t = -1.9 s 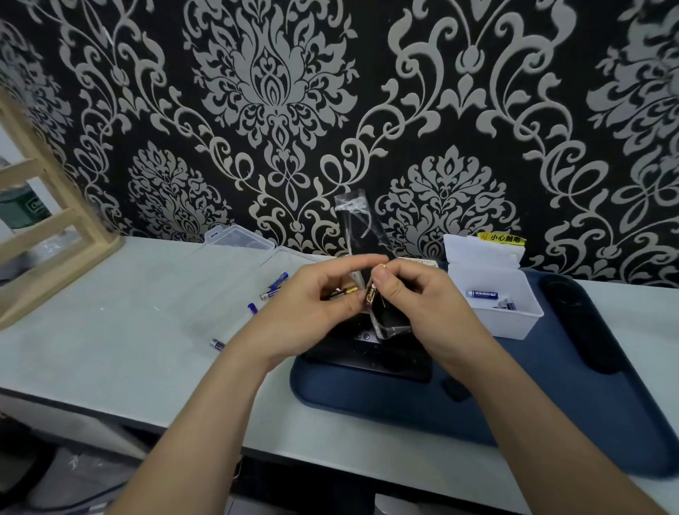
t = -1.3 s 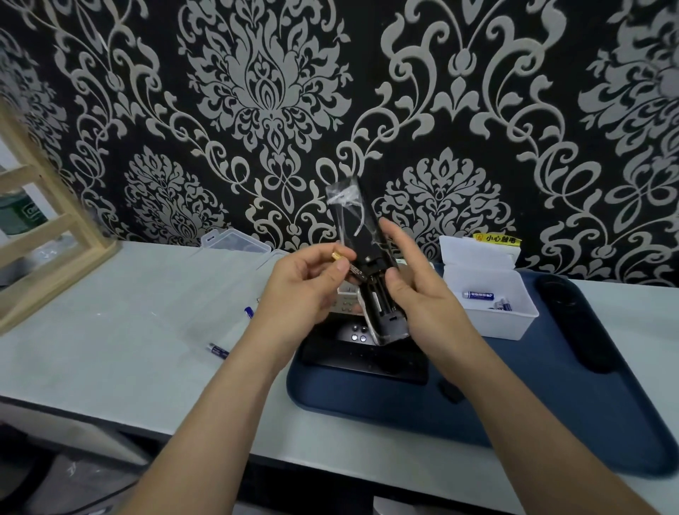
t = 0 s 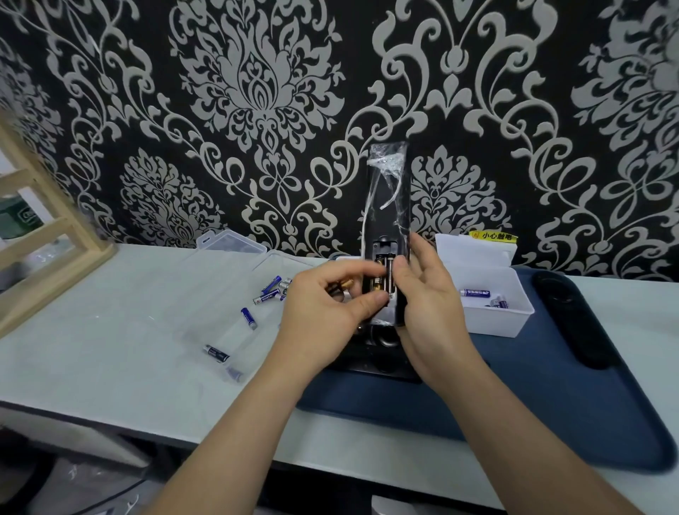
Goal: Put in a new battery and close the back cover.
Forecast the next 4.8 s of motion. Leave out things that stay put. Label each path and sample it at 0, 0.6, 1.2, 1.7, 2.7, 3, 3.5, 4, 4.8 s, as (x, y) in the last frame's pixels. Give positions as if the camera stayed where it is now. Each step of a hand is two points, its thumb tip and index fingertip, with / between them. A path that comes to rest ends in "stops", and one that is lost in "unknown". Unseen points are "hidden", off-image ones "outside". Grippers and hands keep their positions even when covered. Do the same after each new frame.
black remote in plastic wrap: (387, 234) (367, 236) (369, 260) (379, 269) (390, 263) (400, 268) (392, 263) (388, 262) (534, 251)
gold and black battery: (379, 280) (368, 289) (361, 317) (372, 316) hidden hidden hidden (381, 315) (521, 307)
gold and black battery: (339, 288) (325, 274) (337, 286) (343, 280) (394, 290) (395, 294) (396, 302) (448, 304) (533, 306)
narrow black battery cover: (446, 389) (446, 389) (446, 389) (446, 389) (446, 389) (446, 389) (446, 389) (446, 389) (482, 374)
left hand: (387, 292)/(388, 265) (372, 279)/(362, 261) (365, 288)/(363, 297) (341, 272)/(356, 262) (399, 284)/(397, 266) (398, 298)/(408, 278) (413, 295)/(385, 276) (392, 310)/(390, 284) (489, 390)/(454, 363)
right hand: (397, 258)/(395, 227) (372, 268)/(373, 228) (355, 292)/(355, 247) (370, 301)/(365, 256) (402, 262)/(396, 248) (407, 257)/(386, 247) (387, 288)/(374, 250) (389, 298)/(377, 252) (520, 273)/(522, 230)

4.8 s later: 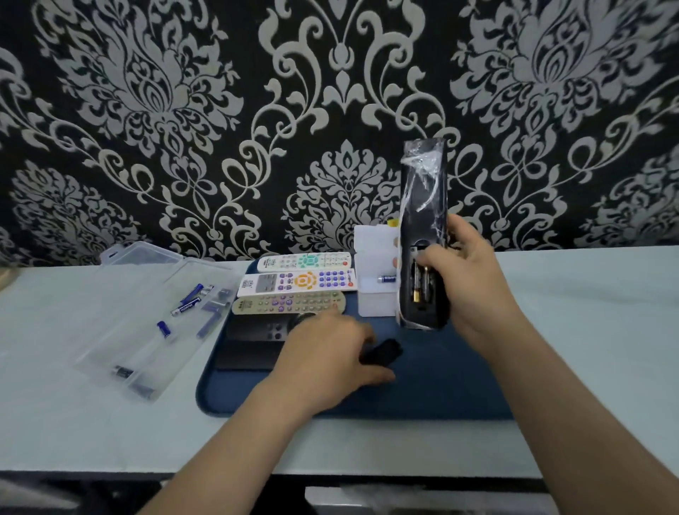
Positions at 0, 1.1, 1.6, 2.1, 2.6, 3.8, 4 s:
black remote in plastic wrap: (423, 234) (371, 248) (366, 251) (348, 257) (344, 259) (331, 250) (335, 252)
gold and black battery: (417, 287) (373, 296) (364, 290) hidden hidden hidden hidden
gold and black battery: (426, 285) (381, 296) (374, 287) (357, 292) (357, 291) hidden hidden
narrow black battery cover: (382, 354) (324, 285) (311, 281) (317, 290) (331, 296) stops
left hand: (397, 368)/(368, 347) (326, 283)/(329, 276) (328, 302)/(324, 248) (333, 279)/(331, 248) (341, 285)/(336, 256) (339, 281)/(316, 246) (338, 281)/(310, 273)
right hand: (413, 255)/(412, 215) (345, 270)/(356, 231) (351, 248)/(354, 230) (349, 245)/(337, 236) (349, 244)/(331, 239) (329, 260)/(321, 231) (329, 265)/(327, 232)

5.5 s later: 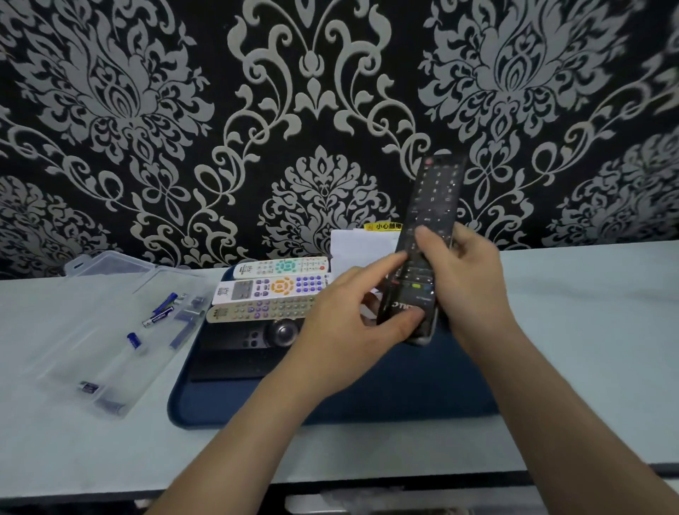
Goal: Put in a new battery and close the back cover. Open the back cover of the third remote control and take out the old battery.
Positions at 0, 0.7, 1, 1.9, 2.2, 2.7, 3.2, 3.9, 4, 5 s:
black remote in plastic wrap: (423, 250) (429, 312) (430, 315) (426, 318) stops
slim black remote: (242, 365) (242, 365) (242, 365) (208, 355) (213, 369) (140, 281) (160, 281) (187, 273) (193, 273) (162, 274)
wide black battery cover: hidden hidden hidden hidden (228, 367) (226, 321) (241, 326) (218, 323) (221, 354) (211, 400)
blue battery: hidden hidden hidden hidden hidden hidden hidden (271, 297) (277, 295) (267, 317)
blue battery: hidden hidden hidden hidden hidden hidden hidden (282, 301) (287, 298) (275, 314)
left hand: (417, 309)/(411, 253) (360, 297)/(379, 290) (355, 302)/(374, 291) (243, 391)/(258, 319) (245, 371)/(242, 338) (248, 299)/(260, 299) (252, 304)/(267, 294) (235, 331)/(244, 289) (224, 360)/(254, 319) (265, 293)/(259, 288)
right hand: (421, 230)/(410, 238) (407, 296)/(426, 292) (431, 282)/(433, 283) (276, 357)/(259, 329) (279, 326)/(263, 328) (246, 270)/(236, 280) (249, 281)/(232, 275) (272, 261)/(267, 258) (279, 257)/(270, 258) (273, 297)/(246, 281)

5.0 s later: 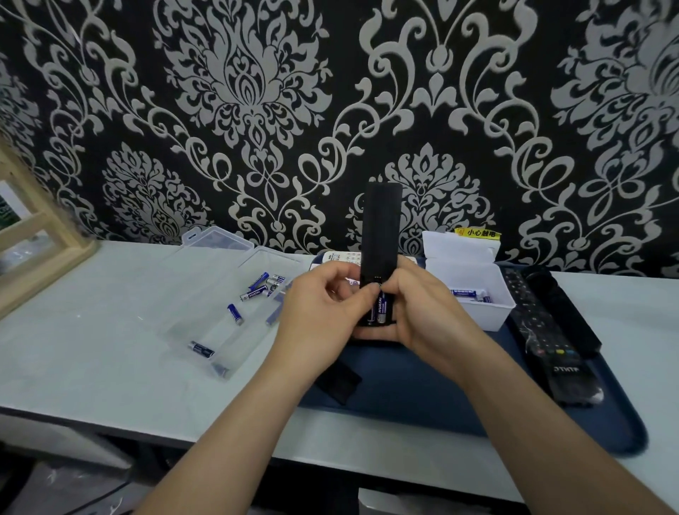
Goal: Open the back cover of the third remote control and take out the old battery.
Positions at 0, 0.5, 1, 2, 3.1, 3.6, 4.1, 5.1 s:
slim black remote: (380, 254) (407, 260) (395, 249) (384, 257) (391, 246) (392, 252) (414, 251) (403, 268)
blue battery: (373, 309) (380, 304) (386, 299) (383, 299) (329, 274) hidden hidden hidden
blue battery: (382, 308) (389, 302) (396, 297) (391, 299) (391, 284) (400, 287) (375, 272) (356, 264)
left hand: (375, 285)/(371, 279) (396, 291)/(390, 292) (395, 303)/(399, 277) (396, 319)/(381, 276) (340, 261)/(339, 247) (397, 296)/(398, 264) (368, 285)/(379, 258) (369, 267)/(351, 263)
right hand: (380, 291)/(355, 271) (400, 306)/(366, 275) (397, 268)/(377, 262) (390, 272)/(365, 276) (395, 262)/(370, 263) (403, 256)/(372, 274) (390, 253)/(373, 254) (375, 262)/(369, 240)

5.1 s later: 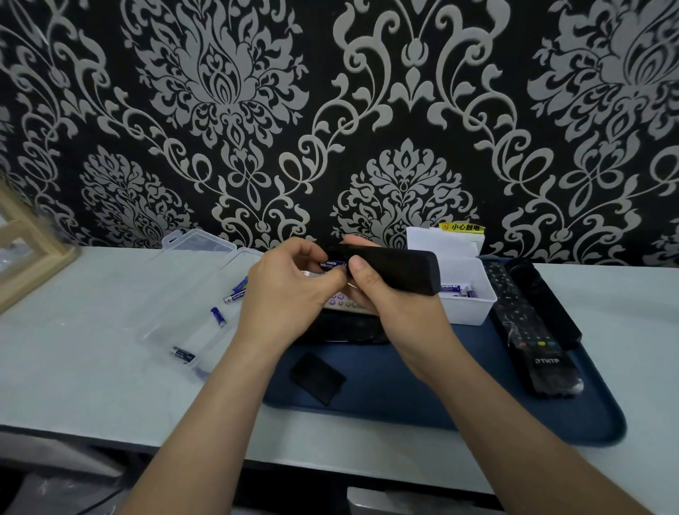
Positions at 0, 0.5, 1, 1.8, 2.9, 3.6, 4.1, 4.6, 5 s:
slim black remote: (380, 267) (379, 265) (391, 257) (363, 305) (363, 274) (373, 275) (362, 275) (391, 265) (500, 265)
blue battery: (334, 263) (340, 262) (342, 257) (338, 262) (341, 259) (352, 259) (337, 266) (349, 258) (431, 238)
left hand: (347, 266)/(329, 263) (356, 260)/(341, 256) (314, 249)/(325, 247) (340, 257)/(357, 225) (331, 252)/(348, 233) (341, 249)/(357, 227) (325, 268)/(350, 234) (340, 241)/(353, 230) (448, 221)/(454, 215)
right hand: (353, 261)/(347, 239) (353, 260)/(349, 237) (368, 250)/(362, 236) (345, 281)/(333, 288) (348, 274)/(333, 276) (355, 275)/(342, 280) (347, 277)/(333, 285) (380, 259)/(365, 270) (499, 230)/(482, 233)

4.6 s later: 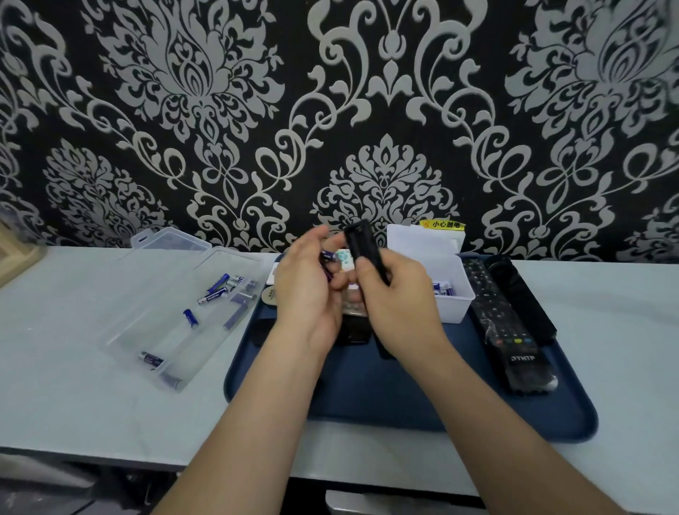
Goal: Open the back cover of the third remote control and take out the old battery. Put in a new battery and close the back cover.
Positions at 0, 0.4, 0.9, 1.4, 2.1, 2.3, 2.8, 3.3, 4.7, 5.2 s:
slim black remote: (371, 263) (480, 263) (426, 283) (319, 235) (304, 286) (303, 290) (322, 293) (332, 322) (363, 269) (356, 268)
blue battery: (329, 256) (412, 235) hidden hidden hidden hidden hidden hidden hidden hidden
silver battery: hidden hidden hidden hidden hidden hidden (206, 261) (270, 243) (318, 260) (331, 277)
silver battery: hidden hidden hidden hidden hidden hidden hidden (294, 272) (352, 236) (350, 232)
left hand: (319, 239)/(333, 228) (428, 218)/(435, 211) (391, 206)/(410, 218) (262, 229)/(270, 238) (243, 304)/(263, 290) (246, 305)/(245, 298) (210, 267)/(210, 283) (296, 243)/(308, 240) (327, 273)/(320, 250) (344, 284)/(345, 256)
right hand: (360, 257)/(344, 268) (480, 227)/(463, 230) (408, 243)/(390, 253) (347, 235)/(346, 225) (312, 258)/(301, 264) (309, 260)/(296, 268) (308, 273)/(309, 260) (295, 269)/(286, 293) (354, 240)/(335, 260) (354, 237)/(330, 257)

